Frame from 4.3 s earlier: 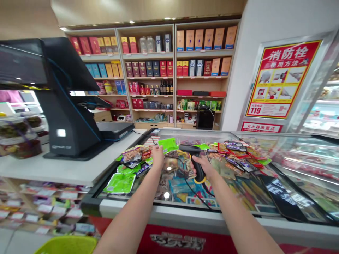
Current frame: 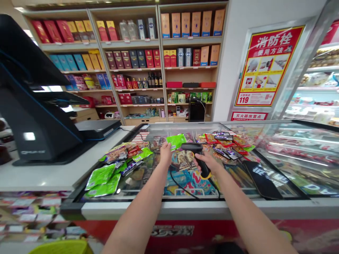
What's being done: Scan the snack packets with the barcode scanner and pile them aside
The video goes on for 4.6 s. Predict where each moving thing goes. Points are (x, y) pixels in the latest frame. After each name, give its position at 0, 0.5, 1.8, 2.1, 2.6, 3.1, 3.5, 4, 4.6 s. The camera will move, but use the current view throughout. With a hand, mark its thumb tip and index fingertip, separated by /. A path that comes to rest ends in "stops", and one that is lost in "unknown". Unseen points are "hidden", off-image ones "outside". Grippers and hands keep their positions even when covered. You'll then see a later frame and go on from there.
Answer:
black and yellow barcode scanner: (198, 155) (152, 168) (222, 145) (233, 145) (231, 146) (224, 151) (224, 151) (219, 152) (166, 157)
green snack packet: (176, 141) (126, 164) (127, 173) stops
red snack packet: hidden hidden hidden (209, 135) (207, 132) (197, 132) (198, 133) (194, 135) (135, 151)
left hand: (172, 142)/(172, 143) (120, 165)/(123, 167) (198, 141)/(196, 138) (212, 139)/(207, 138) (206, 137)/(204, 136) (194, 138)/(195, 134) (195, 138)/(196, 135) (191, 140)/(193, 138) (130, 154)/(133, 153)
right hand: (194, 155)/(194, 157) (145, 170)/(147, 170) (218, 143)/(216, 145) (229, 143)/(227, 146) (226, 144)/(226, 147) (219, 152)/(220, 153) (218, 152)/(220, 154) (214, 153)/(212, 153) (161, 160)/(165, 161)

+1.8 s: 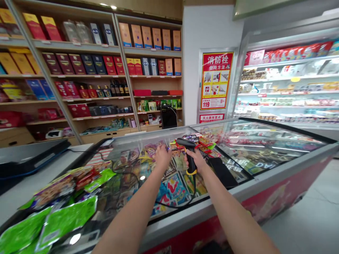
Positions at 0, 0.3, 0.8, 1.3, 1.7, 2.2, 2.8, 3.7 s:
black and yellow barcode scanner: (189, 150) (199, 148) (197, 149) (192, 156) (192, 155) (188, 157) (131, 178) (135, 172)
red snack packet: hidden (179, 141) (177, 139) (167, 141) (168, 141) (164, 144) (88, 180) (75, 200)
left hand: (169, 150)/(167, 147) (182, 144)/(178, 145) (177, 144)/(175, 143) (165, 147)/(166, 143) (166, 147)/(167, 143) (161, 150)/(164, 148) (81, 186)/(86, 183) (118, 169)/(109, 162)
right hand: (184, 150)/(184, 151) (195, 147)/(195, 150) (193, 149)/(193, 151) (187, 157)/(189, 158) (187, 158)/(189, 159) (183, 159)/(183, 159) (124, 183)/(131, 182) (125, 180)/(132, 177)

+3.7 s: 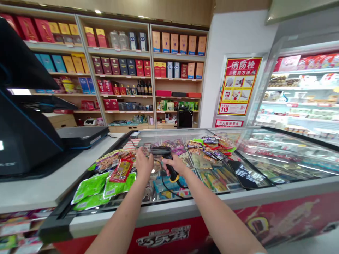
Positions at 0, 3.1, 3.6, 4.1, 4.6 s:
black and yellow barcode scanner: (166, 157) (211, 155) (177, 156) (139, 174) (153, 164)
yellow-topped peanut packet: (195, 145) (187, 143) (156, 146) (108, 167) (114, 167)
left hand: (150, 154)/(143, 147) (186, 143)/(183, 146) (155, 148)/(152, 151) (109, 168)/(99, 165) (119, 162)/(111, 159)
right hand: (161, 161)/(163, 161) (208, 156)/(206, 156) (173, 157)/(174, 159) (131, 178)/(136, 176) (146, 166)/(149, 166)

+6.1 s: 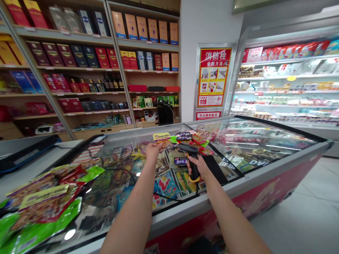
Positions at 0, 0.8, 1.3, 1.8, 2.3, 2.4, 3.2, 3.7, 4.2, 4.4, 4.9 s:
black and yellow barcode scanner: (192, 156) (190, 157) (183, 157) (125, 176) (105, 194) (104, 193) (185, 152) (192, 153) (189, 157) stops
yellow-topped peanut packet: (162, 140) (164, 141) (160, 142) (99, 165) (66, 191) (68, 191) (86, 194) stops
dark purple snack packet: (181, 162) (181, 162) (181, 162) (181, 162) (181, 162) (181, 162) (182, 165) (182, 167) (163, 145) stops
left hand: (163, 144)/(158, 146) (164, 144)/(165, 144) (159, 146)/(160, 145) (102, 170)/(104, 174) (74, 195)/(64, 183) (74, 193)/(61, 180) (178, 159)/(172, 158) (182, 168)/(177, 162) (161, 149)/(159, 146) (159, 146)/(158, 144) (161, 146)/(157, 144)
right hand: (188, 157)/(186, 156) (185, 159)/(186, 160) (179, 159)/(180, 159) (118, 181)/(124, 180) (90, 203)/(103, 195) (90, 202)/(104, 195) (179, 153)/(179, 152) (187, 154)/(186, 153) (184, 158)/(184, 157) stops

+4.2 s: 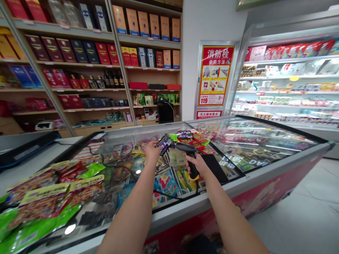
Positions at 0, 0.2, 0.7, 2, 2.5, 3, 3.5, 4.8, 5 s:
black and yellow barcode scanner: (190, 155) (190, 155) (190, 156) (185, 152) (185, 152) (181, 152) (138, 158) (170, 147) (183, 145)
dark purple snack packet: (164, 143) (164, 144) (165, 144) (159, 143) (161, 144) (159, 146) (96, 159) (67, 176) (67, 176)
left hand: (162, 147)/(160, 144) (160, 144)/(158, 142) (161, 144)/(157, 142) (156, 142)/(150, 139) (156, 144)/(151, 140) (155, 145)/(150, 142) (94, 156)/(90, 153) (150, 148)/(148, 147) (165, 145)/(160, 143)
right hand: (185, 156)/(185, 156) (185, 157)/(185, 156) (184, 157)/(186, 158) (180, 153)/(183, 154) (180, 154)/(183, 154) (177, 154)/(177, 154) (131, 160)/(136, 161) (165, 147)/(166, 149) (177, 145)/(179, 147)

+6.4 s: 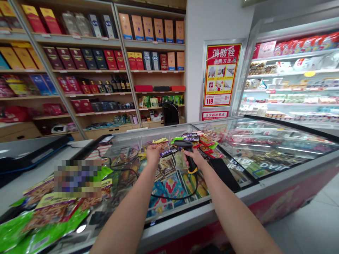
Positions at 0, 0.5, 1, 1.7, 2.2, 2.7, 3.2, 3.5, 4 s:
black and yellow barcode scanner: (188, 151) (186, 155) (186, 154) (153, 161) (115, 178) (146, 164) (191, 153) stops
yellow-topped peanut packet: (160, 145) (157, 145) (158, 144) (115, 155) (65, 183) (66, 180) stops
dark purple snack packet: (168, 152) (168, 152) (168, 152) (168, 152) (168, 152) (168, 152) (168, 152) (170, 152) (162, 145)
left hand: (160, 146)/(157, 147) (158, 147)/(154, 149) (159, 147)/(155, 149) (114, 158)/(108, 160) (63, 188)/(44, 184) (107, 169)/(101, 162) (166, 151)/(160, 153) (168, 155)/(162, 154) (160, 148)/(158, 150)
right hand: (182, 152)/(183, 152) (181, 156)/(183, 155) (181, 157)/(182, 155) (146, 166)/(152, 166) (107, 185)/(117, 184) (139, 168)/(146, 168) (185, 154)/(186, 154) (186, 155)/(187, 155) (184, 157)/(187, 157)

